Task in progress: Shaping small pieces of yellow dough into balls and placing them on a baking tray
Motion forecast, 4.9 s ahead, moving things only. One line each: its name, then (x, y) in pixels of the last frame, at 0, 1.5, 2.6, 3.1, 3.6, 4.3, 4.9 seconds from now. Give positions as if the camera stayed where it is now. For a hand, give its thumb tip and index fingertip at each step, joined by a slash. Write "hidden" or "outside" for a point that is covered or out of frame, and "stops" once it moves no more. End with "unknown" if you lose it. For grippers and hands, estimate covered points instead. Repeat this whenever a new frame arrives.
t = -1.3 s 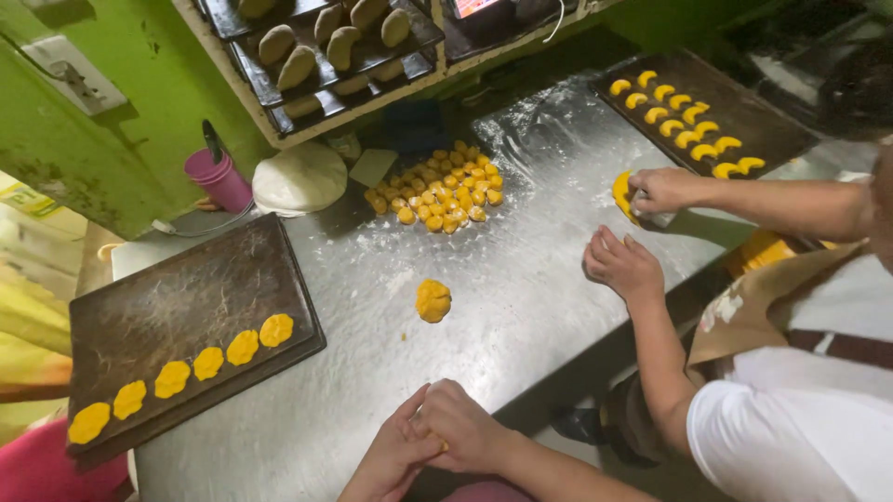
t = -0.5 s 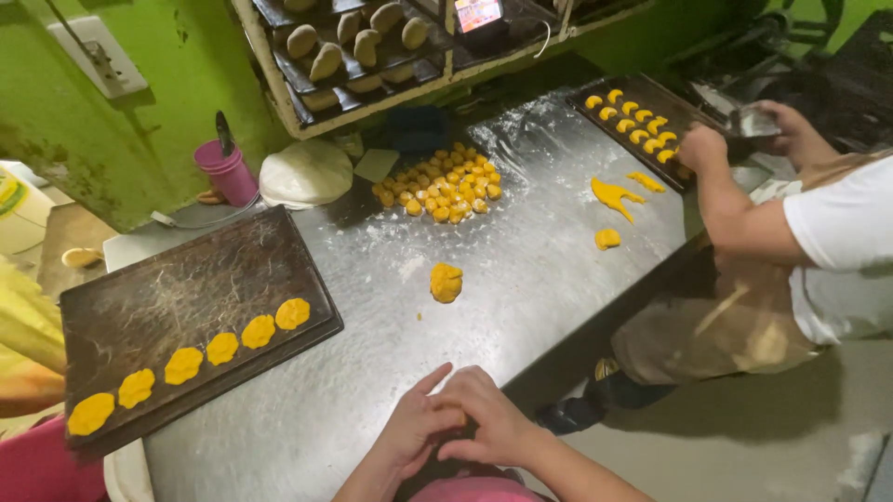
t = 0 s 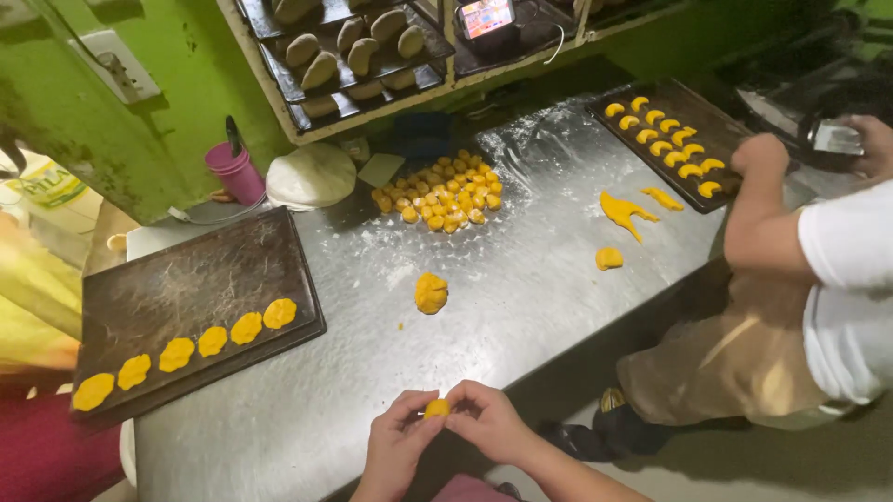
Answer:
small yellow dough piece: (437, 409) (355, 397) (386, 356) (344, 348) (255, 364) (289, 278) (274, 284)
left hand: (441, 420)/(439, 399) (369, 409)/(367, 384) (395, 368)/(384, 359) (354, 352)/(342, 342) (271, 368)/(267, 357) (295, 279)/(296, 263) (406, 215)/(407, 226)
right hand: (446, 419)/(447, 411) (379, 403)/(381, 400) (398, 370)/(399, 361) (376, 356)/(368, 342) (284, 366)/(283, 354) (401, 370)/(409, 348) (492, 325)/(488, 316)

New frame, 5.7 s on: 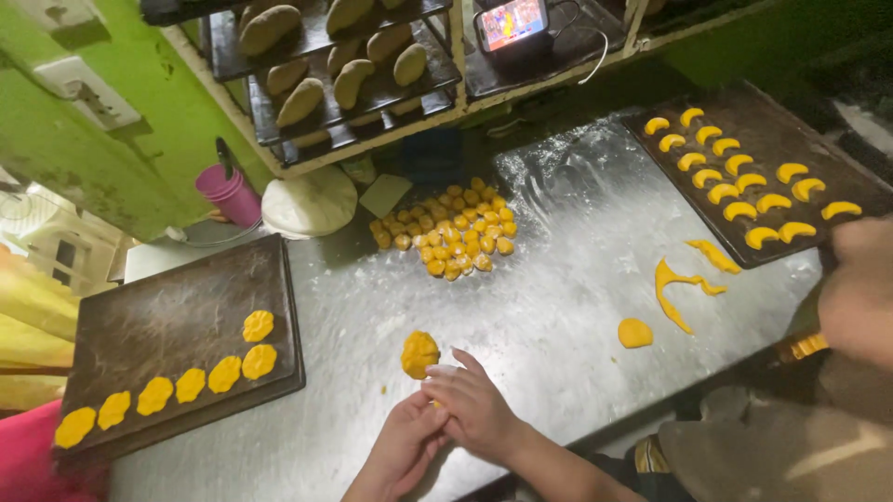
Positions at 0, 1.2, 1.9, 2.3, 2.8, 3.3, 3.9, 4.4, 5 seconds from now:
small yellow dough piece: (437, 403) outside (354, 459) (328, 466) (353, 471) (369, 446) (294, 443) (221, 444) (219, 359)
left hand: (447, 410)/(454, 395) outside/(358, 483) (356, 469)/(361, 432) (336, 475)/(329, 454) (359, 478)/(361, 445) (382, 460)/(373, 432) (303, 459)/(292, 427) (229, 461)/(227, 430) (224, 367)/(213, 344)
right hand: (433, 408)/(425, 392) outside (357, 466)/(363, 455) (337, 482)/(336, 462) (358, 483)/(364, 474) (385, 442)/(383, 442) (316, 456)/(313, 442) (232, 452)/(234, 446) (237, 436)/(251, 390)

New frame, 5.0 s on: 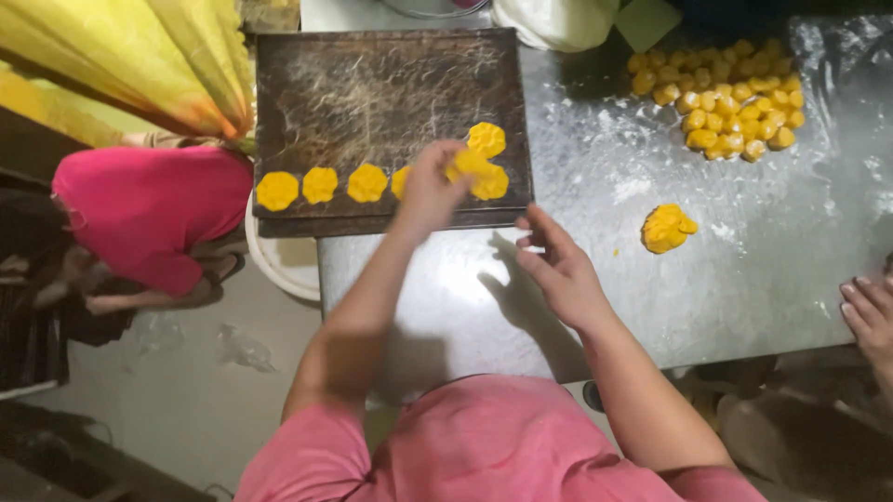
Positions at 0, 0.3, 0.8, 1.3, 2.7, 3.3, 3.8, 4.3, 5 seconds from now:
small yellow dough piece: (469, 166) (436, 138) (446, 142) stops
small yellow dough piece: hidden hidden hidden (682, 208) hidden (661, 318) (621, 321) (658, 349) (678, 329)
left hand: (468, 176)/(460, 146) (434, 143)/(427, 113) (643, 213)/(636, 181) (698, 220)/(683, 194) (738, 362)/(730, 304) (688, 338)/(690, 317) (643, 345)/(637, 313) (682, 385)/(683, 339) (720, 358)/(711, 328)
right hand: (522, 257)/(532, 213) (618, 270)/(614, 247) (695, 161)/(711, 131) (707, 217)/(702, 183) (708, 362)/(712, 343) (690, 337)/(692, 329) (647, 346)/(644, 329) (687, 365)/(686, 361) (714, 353)/(713, 340)

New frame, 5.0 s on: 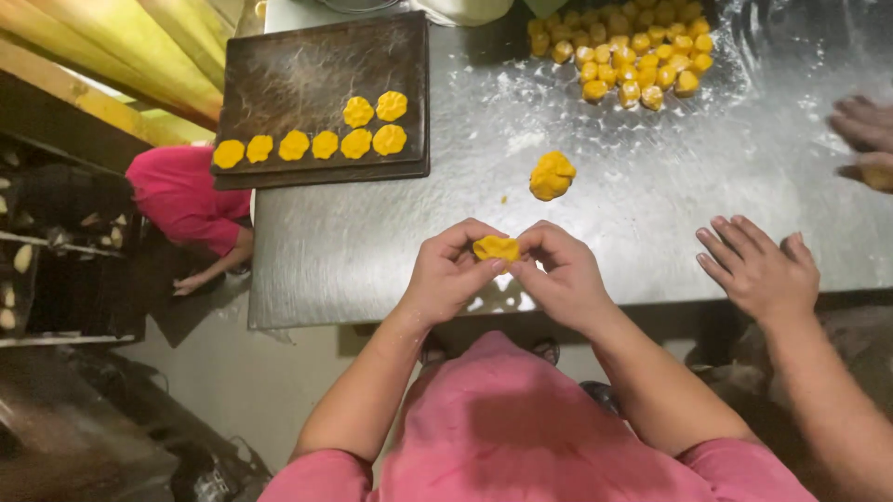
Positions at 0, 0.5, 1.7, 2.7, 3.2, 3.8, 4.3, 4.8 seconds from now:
small yellow dough piece: (497, 248) (472, 235) (347, 120) (326, 110) stops
small yellow dough piece: hidden hidden hidden (579, 150) (519, 252) (507, 264) (526, 248) (503, 237)
left hand: (505, 263)/(503, 237) (479, 249)/(469, 212) (342, 117)/(337, 100) (528, 179)/(527, 170) (526, 247)/(547, 237) (515, 269)/(520, 224) (526, 260)/(527, 238) (505, 245)/(501, 231)
right hand: (511, 263)/(513, 251) (486, 239)/(485, 236) (409, 210)/(424, 187) (573, 147)/(572, 160) (488, 248)/(519, 231) (478, 269)/(497, 237) (535, 258)/(540, 248) (510, 249)/(514, 247)

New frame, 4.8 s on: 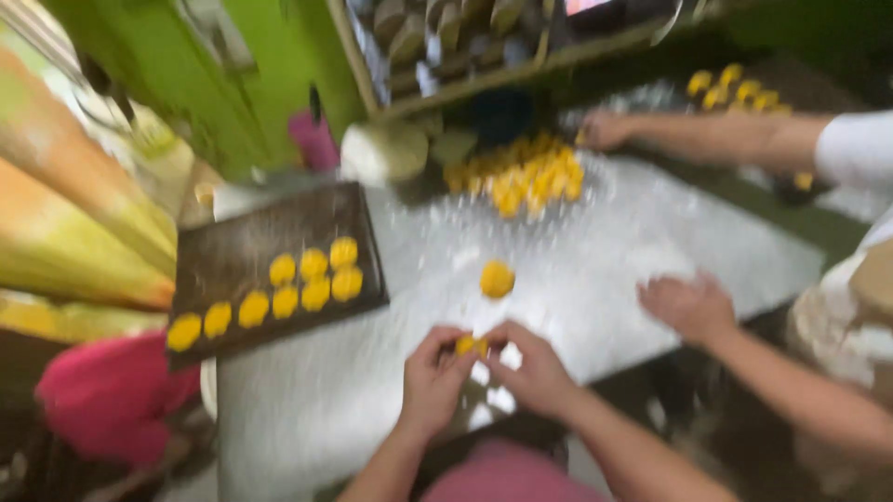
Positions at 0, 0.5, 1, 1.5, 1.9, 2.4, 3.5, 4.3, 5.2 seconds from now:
small yellow dough piece: (472, 344) (422, 372) (427, 358) (445, 343) (434, 346) (363, 347) (264, 279) (248, 279) (248, 279)
small yellow dough piece: hidden hidden hidden hidden hidden hidden hidden (496, 259) (491, 327)
left hand: (476, 351)/(468, 340) (421, 385)/(419, 350) (431, 368)/(427, 346) (456, 348)/(442, 327) (446, 354)/(429, 328) (370, 352)/(362, 336) (249, 275)/(254, 278) (469, 294)/(467, 286) (460, 398)/(463, 345)
right hand: (481, 354)/(484, 351) (427, 383)/(431, 373) (444, 358)/(440, 356) (476, 337)/(460, 321) (455, 342)/(443, 333) (386, 344)/(382, 326) (482, 299)/(489, 289) (491, 261)/(491, 249) (427, 391)/(429, 381)

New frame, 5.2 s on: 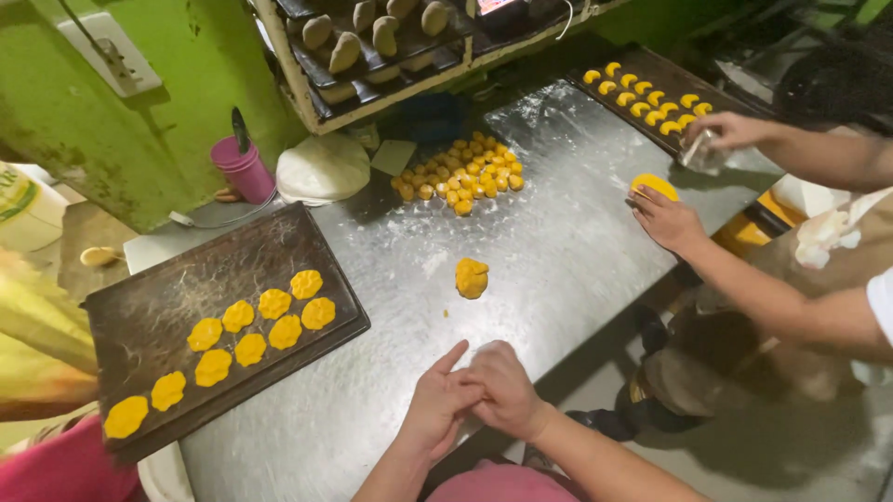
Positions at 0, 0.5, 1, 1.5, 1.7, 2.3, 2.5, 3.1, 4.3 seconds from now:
small yellow dough piece: (493, 318) (505, 364) (461, 367) (461, 362) (441, 369) (440, 367) (443, 361) (468, 344) (323, 367)
left hand: (483, 392)/(465, 344) (503, 358)/(480, 321) (473, 370)/(452, 353) (476, 365)/(459, 337) (447, 373)/(436, 351) (445, 380)/(437, 353) (449, 370)/(436, 350) (483, 352)/(466, 331) (332, 379)/(318, 367)
right hand: (462, 391)/(458, 381) (485, 358)/(484, 358) (501, 390)/(477, 339) (474, 359)/(471, 360) (459, 381)/(450, 361) (458, 368)/(451, 367) (463, 371)/(452, 356) (479, 343)/(479, 342) (340, 371)/(340, 369)

